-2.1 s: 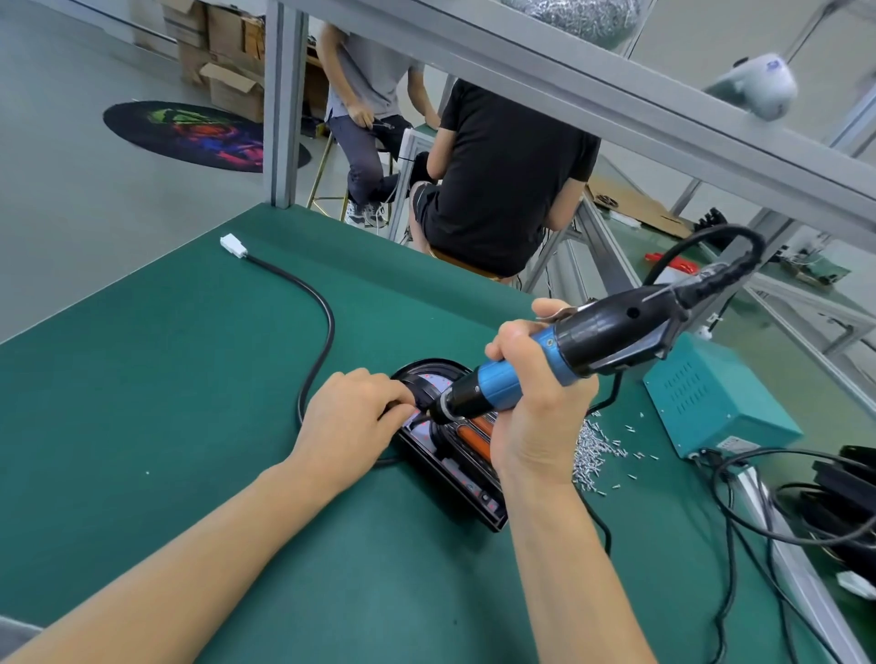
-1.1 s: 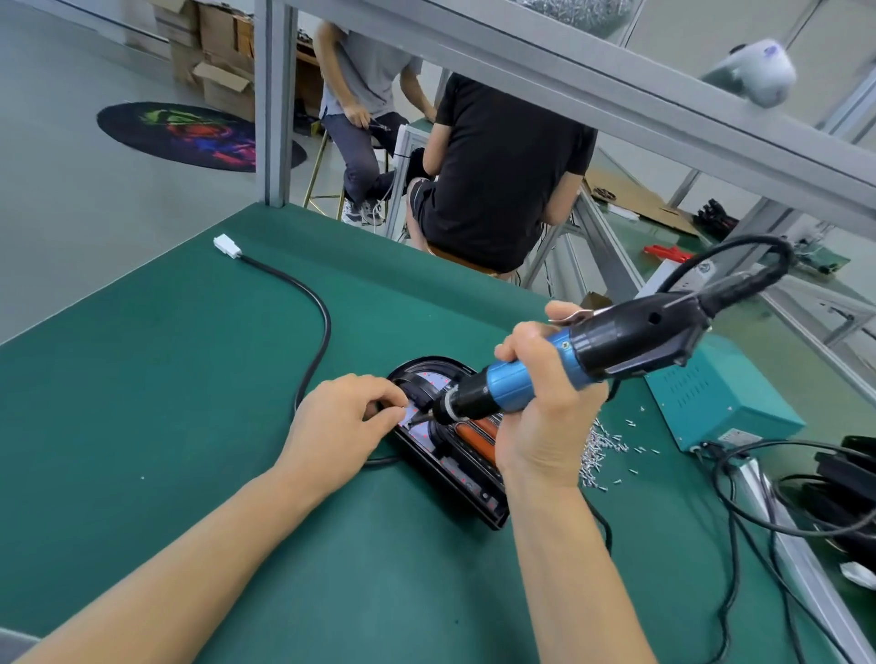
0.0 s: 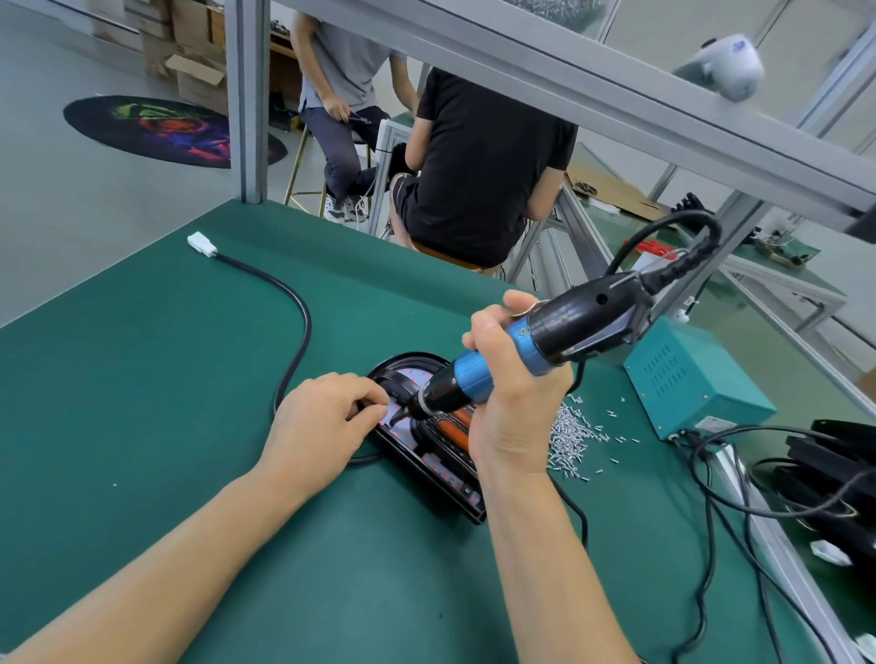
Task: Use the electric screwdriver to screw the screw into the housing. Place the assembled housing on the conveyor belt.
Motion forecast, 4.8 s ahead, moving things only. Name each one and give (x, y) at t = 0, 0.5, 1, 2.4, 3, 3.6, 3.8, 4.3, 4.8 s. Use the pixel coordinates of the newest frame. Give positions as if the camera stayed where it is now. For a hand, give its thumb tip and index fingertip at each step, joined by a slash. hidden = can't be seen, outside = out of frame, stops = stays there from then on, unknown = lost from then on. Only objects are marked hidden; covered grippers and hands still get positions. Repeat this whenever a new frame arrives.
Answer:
blue and black electric screwdriver: (527, 345) (542, 344) (576, 354) (724, 507) (703, 508) (717, 526) stops
black lamp housing with orange strips and cable: (438, 431) (434, 430) (439, 429) (460, 427) stops
left hand: (380, 402)/(388, 405) (382, 403)/(392, 405) (383, 403)/(395, 405) (559, 460)/(570, 464) (594, 493)/(585, 463) (517, 435)/(542, 399) (453, 356)/(457, 350) (338, 356)/(354, 345) (317, 386)/(313, 358)
right hand: (472, 321)/(493, 305) (481, 317)/(496, 311) (529, 311)/(557, 292) (677, 478)/(724, 494) (662, 489)/(705, 485) (600, 388)/(631, 386) (591, 390)/(606, 395) (566, 383)/(578, 390) (513, 374)/(537, 347)

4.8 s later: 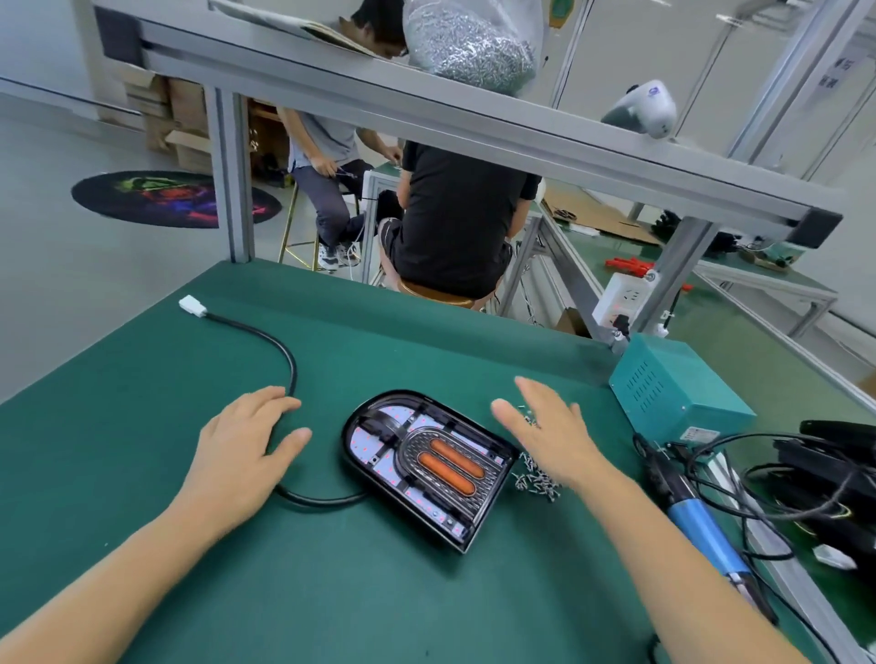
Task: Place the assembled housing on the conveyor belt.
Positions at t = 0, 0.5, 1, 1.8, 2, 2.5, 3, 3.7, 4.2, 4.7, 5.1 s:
black lamp housing with orange strips and cable: (431, 465) (427, 465) (446, 442) (420, 365) (397, 353) (400, 322) (552, 254) outside outside outside outside
left hand: (301, 431)/(298, 405) (293, 420)/(272, 411) (291, 410)/(320, 385) (283, 406)/(310, 397) (276, 393)/(309, 380) (319, 299)/(362, 283) (403, 285)/(419, 253) (817, 361)/(759, 313) outside outside outside
right hand: (489, 403)/(515, 374) (440, 475)/(447, 457) (444, 450)/(457, 448) (419, 394)/(439, 376) (404, 385)/(428, 352) (408, 361)/(437, 306) (535, 287)/(542, 288) outside outside outside outside

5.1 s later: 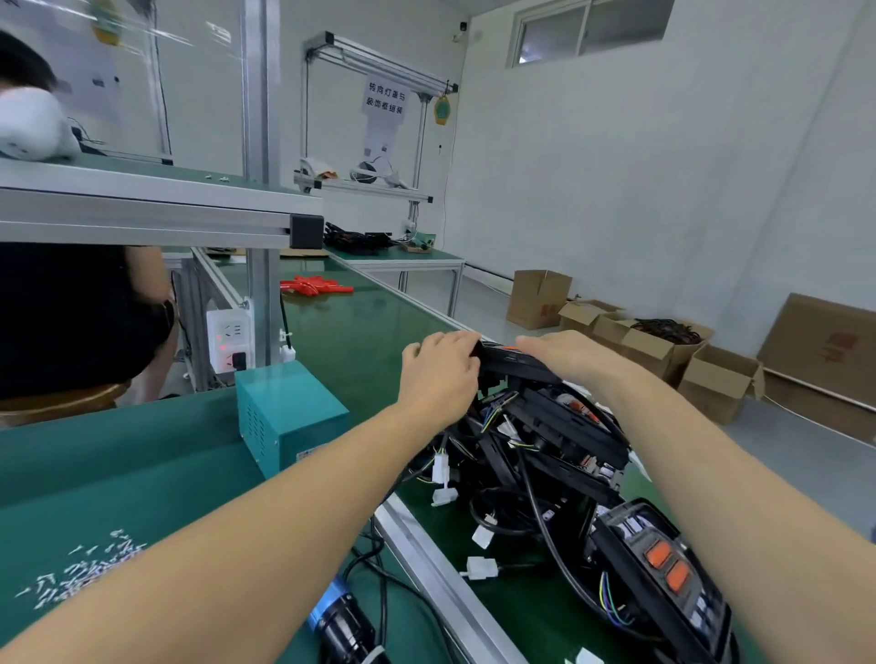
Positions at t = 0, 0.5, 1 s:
black lamp housing with orange strips and cable: (509, 366) (500, 363) (491, 359)
left hand: (468, 348)/(477, 330) (449, 372)/(472, 323) (424, 384)/(460, 327)
right hand: (515, 333)/(527, 353) (506, 329)/(520, 340) (494, 336)/(510, 343)

